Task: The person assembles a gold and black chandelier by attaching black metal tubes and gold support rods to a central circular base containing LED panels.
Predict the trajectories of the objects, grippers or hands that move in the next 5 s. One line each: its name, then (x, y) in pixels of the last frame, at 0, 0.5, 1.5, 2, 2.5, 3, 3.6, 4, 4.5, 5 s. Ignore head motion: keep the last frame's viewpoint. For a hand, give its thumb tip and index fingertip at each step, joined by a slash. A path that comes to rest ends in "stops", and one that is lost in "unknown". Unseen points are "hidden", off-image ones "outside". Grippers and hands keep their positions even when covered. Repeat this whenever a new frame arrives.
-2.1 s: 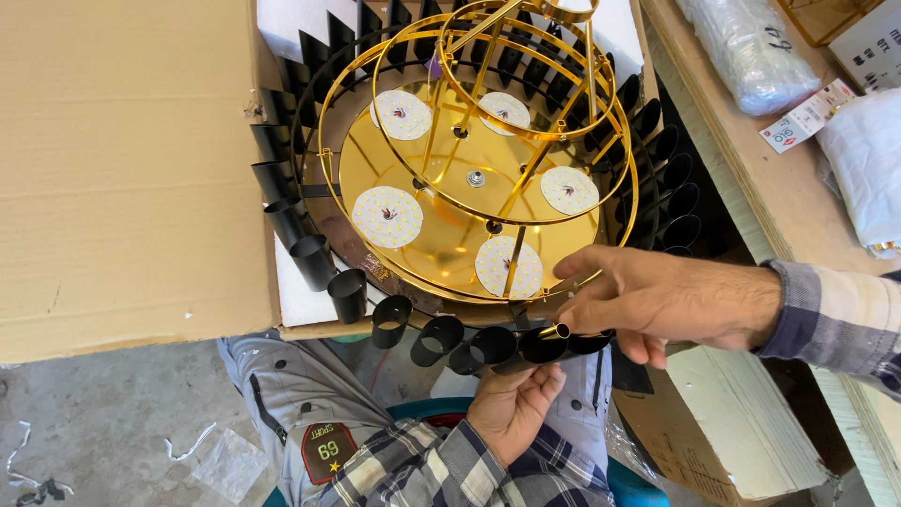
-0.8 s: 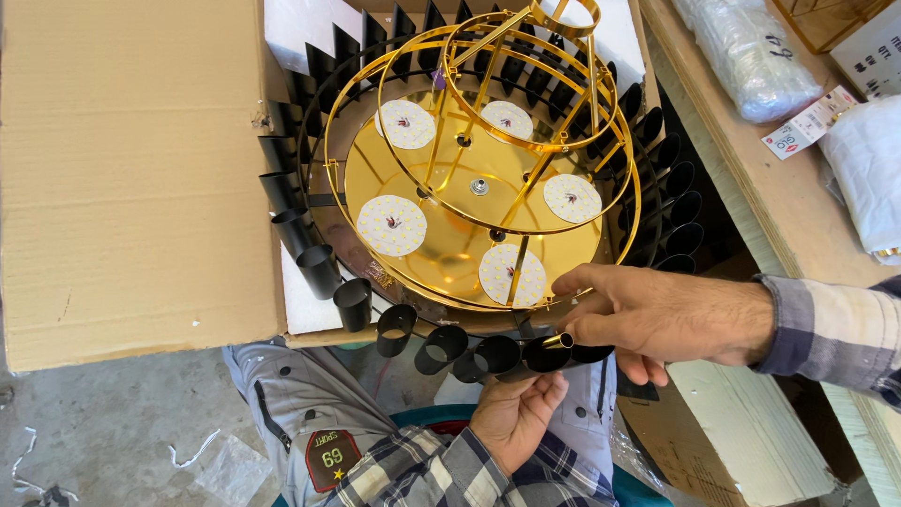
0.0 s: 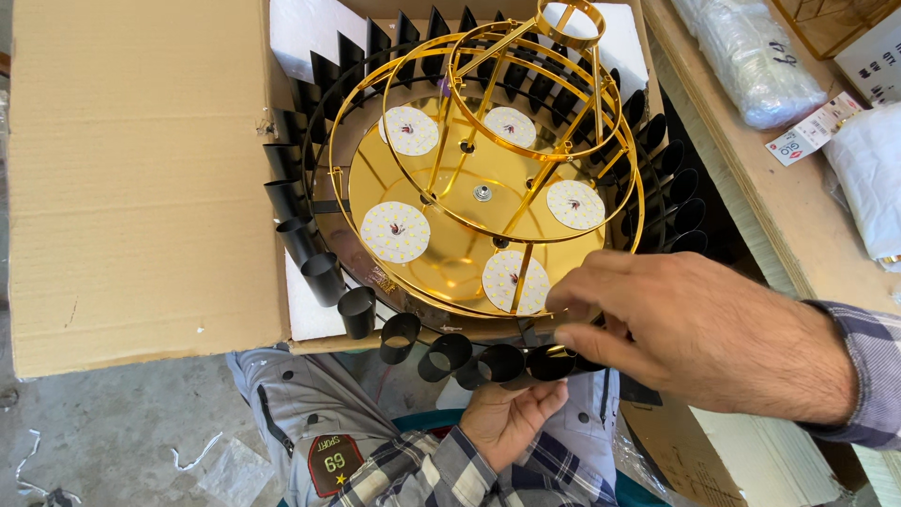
gold and black chandelier: (483, 189) (473, 188) (470, 187) (468, 188) (472, 187) (470, 187) (465, 189) (468, 189) (492, 192) (497, 202)
left hand: (528, 377)/(542, 356) (488, 381)/(494, 369) (493, 371)/(498, 359) (502, 375)/(506, 361) (505, 373)/(505, 355) (491, 364)/(503, 341) (504, 338)/(496, 351) (471, 366)/(506, 370) (349, 296)/(297, 267) (375, 283)/(310, 256)
right hand: (562, 335)/(558, 320) (549, 369)/(544, 346) (540, 404)/(536, 344) (566, 378)/(546, 336) (567, 377)/(544, 340) (537, 358)/(534, 349) (535, 356)/(563, 352) (535, 364)/(542, 301) (646, 157)/(679, 111) (636, 165)/(644, 144)

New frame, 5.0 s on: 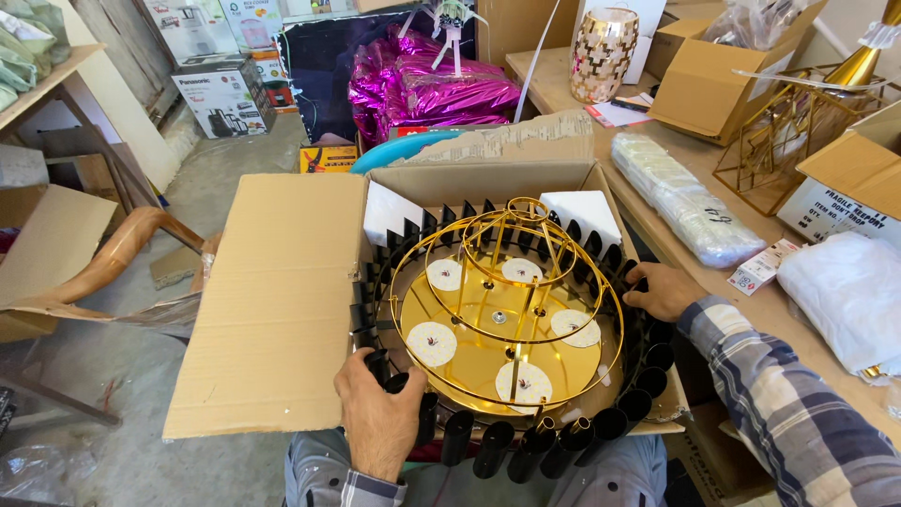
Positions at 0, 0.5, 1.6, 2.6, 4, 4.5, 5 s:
gold and black chandelier: (501, 317) (519, 270) (513, 233) (514, 248) (507, 238) stops
short gold tube: (543, 425) (543, 425) (543, 425) (543, 425) (493, 364) (495, 367) (501, 369)
left hand: (416, 371)/(375, 353) (403, 337)/(367, 302) (410, 282)/(383, 256) (424, 318)/(386, 291) (495, 375)/(491, 359) (501, 374)/(494, 359) (498, 366)/(500, 360)
right hand: (623, 297)/(630, 281) (674, 262)/(678, 256) (656, 239)/(659, 234) (657, 247)/(686, 232) (535, 388)/(533, 369) stops

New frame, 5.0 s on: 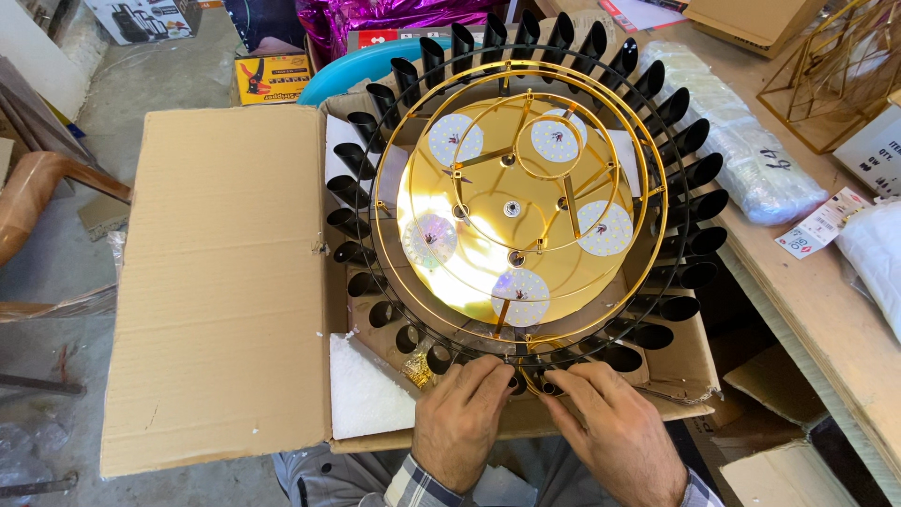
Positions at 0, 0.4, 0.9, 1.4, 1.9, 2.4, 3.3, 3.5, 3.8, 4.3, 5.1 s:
gold and black chandelier: (517, 206) (518, 206) (520, 207) (520, 207) (522, 208) (517, 163) (507, 184) (508, 191) (500, 193) stops
left hand: (506, 375)/(509, 368) (510, 381)/(512, 368) (499, 404)/(496, 378) (373, 329)/(312, 320) (415, 291)/(361, 271) (397, 250)/(349, 218) (395, 255)/(350, 234) (391, 267)/(340, 250) (384, 295)/(324, 261) (503, 379)/(497, 348) (496, 400)/(498, 377)
right hand: (549, 399)/(552, 373) (554, 400)/(557, 373) (634, 392)/(638, 364) (741, 293)/(775, 262) (664, 163)/(706, 145) (708, 153)/(717, 148) (673, 170)/(696, 166) (688, 190)/(718, 182) (706, 260)/(745, 239) outside outside

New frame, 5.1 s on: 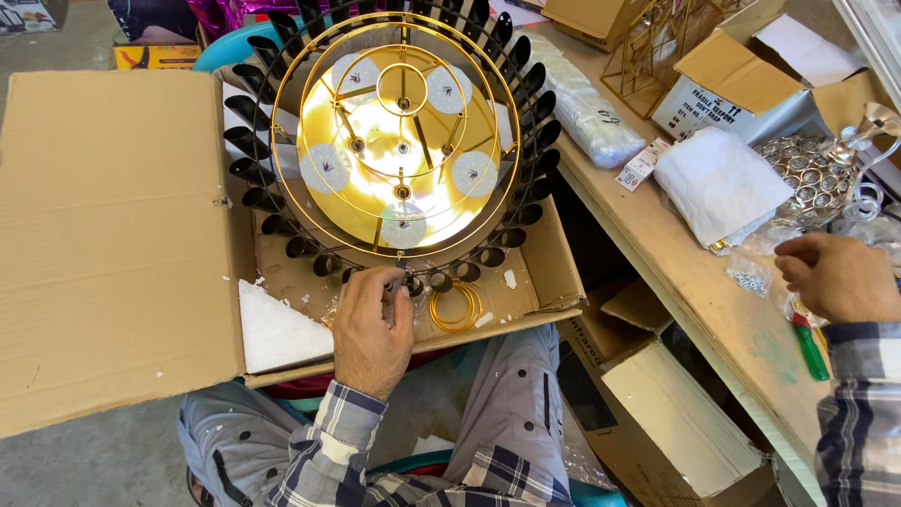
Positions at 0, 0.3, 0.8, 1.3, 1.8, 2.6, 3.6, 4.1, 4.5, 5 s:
white-wrapped bundle of gold rods: (721, 186) (717, 180) (727, 173) (724, 178) (711, 183) (727, 193) (706, 193) (711, 185) (702, 189) (711, 190)
left hand: (399, 294)/(400, 275) (411, 297)/(411, 280) (476, 298)/(482, 281) (581, 331)/(590, 317) (580, 349)/(589, 334) (578, 355)/(584, 343) (650, 220)/(636, 214) (698, 207)/(711, 182) (681, 208)/(696, 193) (697, 196)/(697, 198)
right hand: (782, 255)/(779, 257) (726, 238)/(736, 240) (717, 233)/(725, 227) (710, 232)/(725, 233) (711, 237)/(723, 218) (730, 241)/(744, 219) (734, 226)/(739, 211) (710, 210)/(738, 197) (688, 208)/(726, 208) (739, 194)/(762, 181)

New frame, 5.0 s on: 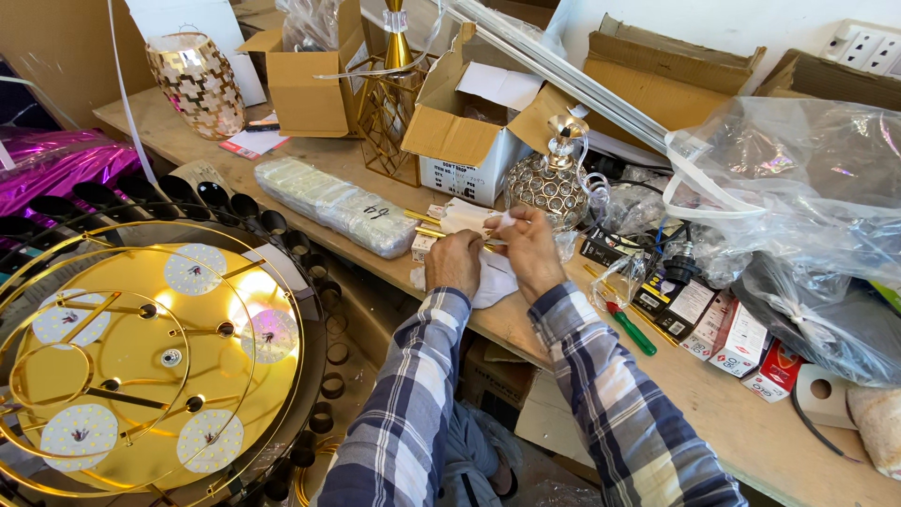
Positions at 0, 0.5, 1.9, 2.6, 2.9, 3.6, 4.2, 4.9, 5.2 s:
gold rod: hidden hidden hidden (479, 222) (500, 233) (481, 370) (484, 381) stops
left hand: (480, 241)/(483, 239) (492, 249)/(480, 255) (456, 255)/(433, 228) (449, 244)/(445, 244) (424, 236)/(414, 217) (483, 358)/(484, 349) (492, 371)/(493, 356) (504, 372)/(508, 359) (498, 372)/(502, 360)
right hand: (502, 231)/(513, 211) (492, 240)/(482, 230) (484, 232)/(482, 232) (488, 244)/(495, 236) (498, 236)/(494, 224) (507, 355)/(508, 350) (578, 291)/(569, 282) (576, 283)/(567, 282) (565, 289)/(555, 283)

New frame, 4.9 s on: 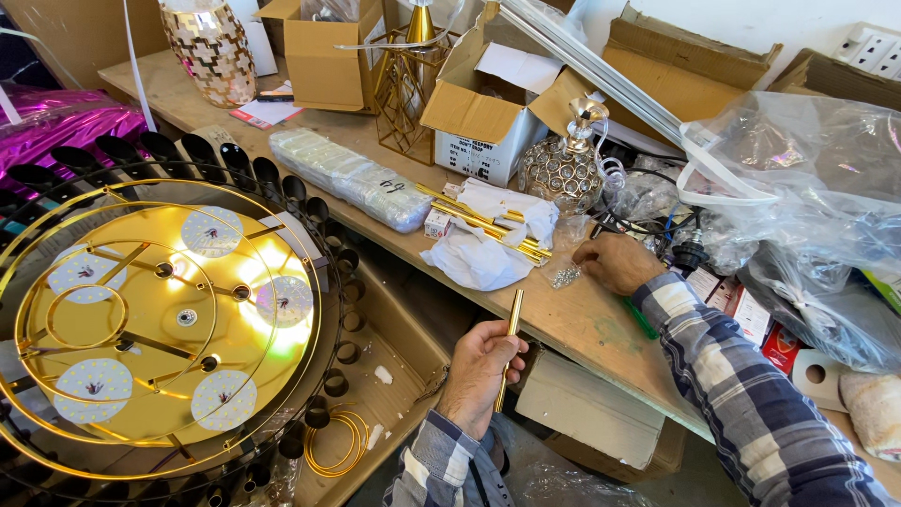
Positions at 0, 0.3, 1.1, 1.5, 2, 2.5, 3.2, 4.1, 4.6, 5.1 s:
gold and black chandelier: (173, 315) (173, 315) (173, 315) (173, 315) (173, 315) (187, 309) (197, 306) (202, 304) (206, 303) (213, 300)
gold rod: (508, 351) (502, 350) (490, 340) (295, 344) (183, 491) (280, 498) (291, 471) (280, 464) hidden hidden
left hand: (515, 341)/(519, 330) (509, 341)/(512, 330) (491, 328)/(496, 312) (305, 349)/(301, 327) (200, 484)/(186, 471) (288, 483)/(269, 483) (293, 476)/(267, 469) (276, 468)/(264, 462) (288, 467)/(266, 465) (294, 464)/(278, 462)
right hand: (584, 263)/(575, 262) (573, 268)/(564, 263) (581, 257)/(583, 254) (375, 347)/(370, 337) (294, 430)/(288, 421) (296, 420)/(301, 413) (302, 429)/(281, 427) (295, 428)/(278, 426) (296, 438)/(284, 432) (313, 435)/(286, 431)

